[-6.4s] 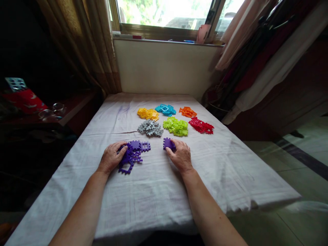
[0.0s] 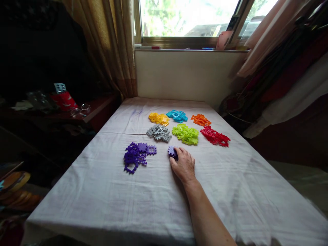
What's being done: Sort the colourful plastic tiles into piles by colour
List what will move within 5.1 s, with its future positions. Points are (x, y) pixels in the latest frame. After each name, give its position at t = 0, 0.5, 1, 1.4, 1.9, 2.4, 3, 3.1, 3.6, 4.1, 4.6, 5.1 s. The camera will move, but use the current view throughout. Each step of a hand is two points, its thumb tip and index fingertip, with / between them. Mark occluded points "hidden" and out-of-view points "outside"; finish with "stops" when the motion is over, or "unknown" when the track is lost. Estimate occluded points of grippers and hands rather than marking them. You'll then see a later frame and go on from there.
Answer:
purple window tile: (152, 150) (152, 150) (152, 151) (167, 148) (184, 150) (183, 151) hidden hidden hidden hidden hidden hidden
solid purple square tile: (142, 147) (142, 147) (142, 147) (142, 147) (142, 147) (144, 152) (177, 145) (182, 148) (180, 151) stops
purple triangle tile: hidden hidden hidden hidden (149, 158) (149, 158) (149, 158) (149, 158) (149, 158) (150, 157) (179, 147) (176, 147)
right hand: (173, 158)/(174, 149) (171, 158)/(175, 147) (151, 156)/(151, 146) (164, 151)/(167, 145) (182, 151)/(185, 146) (145, 161)/(146, 150) (177, 151)/(180, 143) (183, 154)/(186, 147) (174, 154)/(173, 148) (153, 161)/(155, 161) (180, 151)/(182, 153) (167, 154)/(166, 152)

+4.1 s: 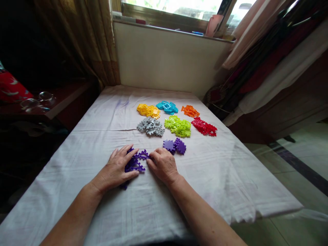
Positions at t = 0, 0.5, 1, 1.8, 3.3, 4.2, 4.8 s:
purple triangle tile: (143, 155) (175, 141) (173, 142) (173, 142) hidden hidden hidden
purple triangle tile: hidden (138, 156) (138, 156) (142, 156) (172, 142) (174, 143) hidden
purple lattice tile: hidden hidden (129, 157) (129, 157) (124, 152) (141, 155) (181, 140)
left hand: (137, 171)/(138, 150) (138, 160)/(136, 146) (126, 148)/(126, 141) (127, 151)/(129, 147) (120, 156)/(114, 155) (137, 155)/(134, 153) (124, 153)/(121, 143)
right hand: (148, 159)/(150, 159) (176, 146)/(178, 147) (163, 150)/(161, 148) (149, 158)/(148, 158) (177, 143)/(175, 143) (150, 158)/(148, 151) (187, 140)/(184, 139)

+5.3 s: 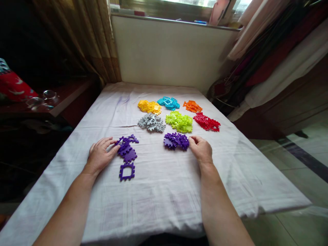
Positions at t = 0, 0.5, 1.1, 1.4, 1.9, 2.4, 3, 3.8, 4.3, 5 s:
purple open frame tile: (124, 145) (133, 144) (174, 134) (183, 138) (183, 139) (184, 140) (184, 140) hidden hidden hidden
purple square frame tile: (127, 172) (127, 172) (127, 172) (127, 169) (125, 157) (126, 158) (138, 155) (185, 134) (186, 144) (189, 142)
solid purple square tile: (130, 156) (130, 156) (130, 156) (130, 156) (124, 143) (126, 144) (122, 143) (122, 143) (122, 143) (142, 147)
left hand: (118, 146)/(117, 143) (129, 146)/(127, 144) (131, 165)/(131, 142) (128, 163)/(127, 142) (125, 152)/(129, 149) (126, 153)/(131, 151) (136, 152)/(137, 149) (122, 144)/(114, 134) (122, 149)/(118, 139) (140, 155)/(135, 137)
right hand: (189, 139)/(188, 139) (161, 145)/(159, 143) (181, 136)/(177, 138) (190, 138)/(188, 141) (191, 139)/(190, 142) (193, 135)/(191, 137) (155, 149)/(153, 148) (193, 134)/(189, 134) (189, 140)/(186, 140) (169, 143)/(166, 142)

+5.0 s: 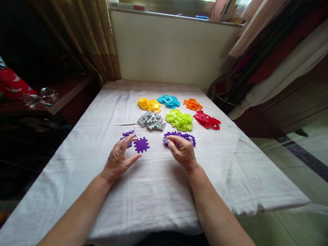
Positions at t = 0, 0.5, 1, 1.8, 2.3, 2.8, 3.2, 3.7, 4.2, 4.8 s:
solid purple square tile: (141, 145) (164, 140) (188, 137) (191, 141) hidden hidden hidden hidden hidden hidden
solid purple square tile: (127, 142) (127, 142) (127, 142) (151, 149) (180, 136) (183, 137) (185, 138) hidden hidden hidden
purple triangle tile: (129, 134) (129, 134) (129, 134) (129, 134) (133, 134) (140, 135) (175, 134) hidden hidden hidden
pile of purple tiles: hidden hidden hidden (182, 140) (182, 140) (182, 140) (183, 140) (171, 141) (140, 126) (149, 128)
pile of red tiles: (207, 120) (207, 120) (207, 120) (207, 120) (207, 120) (207, 120) (207, 120) (207, 120) (207, 120) (198, 119)
left hand: (139, 153)/(134, 135) (141, 154)/(137, 135) (129, 147)/(122, 138) (149, 156)/(147, 143) (134, 139)/(130, 130) (138, 137)/(135, 134) (172, 138)/(170, 130) (129, 135)/(127, 129) (132, 138)/(125, 125) (141, 137)/(139, 124)
right hand: (169, 141)/(166, 140) (170, 139)/(168, 135) (193, 135)/(192, 135) (163, 144)/(161, 139) (187, 132)/(184, 131) (191, 133)/(189, 132) (197, 130)/(193, 130) (177, 131)/(179, 128) (144, 116)/(147, 109) (201, 114)/(200, 115)

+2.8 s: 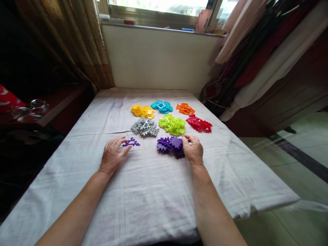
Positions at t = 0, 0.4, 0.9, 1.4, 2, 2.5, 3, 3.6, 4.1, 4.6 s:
purple triangle tile: (131, 143) (164, 141) hidden hidden hidden hidden hidden hidden hidden hidden
pile of purple tiles: (171, 147) (174, 146) (164, 147) (133, 134) (142, 135) (131, 136) (130, 137) (130, 137) (130, 137) (128, 142)
pile of red tiles: (199, 124) (199, 124) (199, 124) (199, 124) (191, 123) (154, 125) (159, 132) (159, 132) (159, 132) (145, 133)
pile of lime green tiles: (172, 125) (172, 125) (172, 125) (172, 125) (172, 125) (145, 136) (150, 140) (150, 140) (150, 140) (143, 145)
pile of grey tiles: (145, 127) (145, 127) (145, 127) (145, 127) (145, 127) (145, 127) (145, 127) (124, 121) (119, 122) hidden
pile of orange tiles: (185, 109) (185, 109) (185, 109) (185, 109) (185, 109) (185, 109) (179, 109) (136, 111) (139, 121) (135, 120)
pile of blue tiles: (161, 107) (161, 107) (161, 107) (161, 107) (161, 107) (161, 107) (161, 107) (133, 109) (129, 110) (129, 110)
pile of yellow tiles: (143, 111) (143, 111) (143, 111) (143, 111) (143, 111) (143, 111) (143, 111) (120, 112) (114, 114) (114, 114)
left hand: (131, 145)/(129, 141) (165, 144)/(163, 135) (122, 142)/(121, 137) (125, 145)/(118, 133) (135, 144)/(132, 131) (122, 131)/(118, 124) (120, 131)/(116, 125) (120, 130)/(114, 124) stops
right hand: (184, 137)/(182, 137) (189, 135)/(186, 134) (169, 136)/(172, 133) (137, 122)/(140, 116) (193, 118)/(192, 119) (155, 118)/(152, 116) (177, 102)/(177, 103) (132, 113)/(131, 113) (181, 113)/(184, 113) (138, 117)/(140, 114)

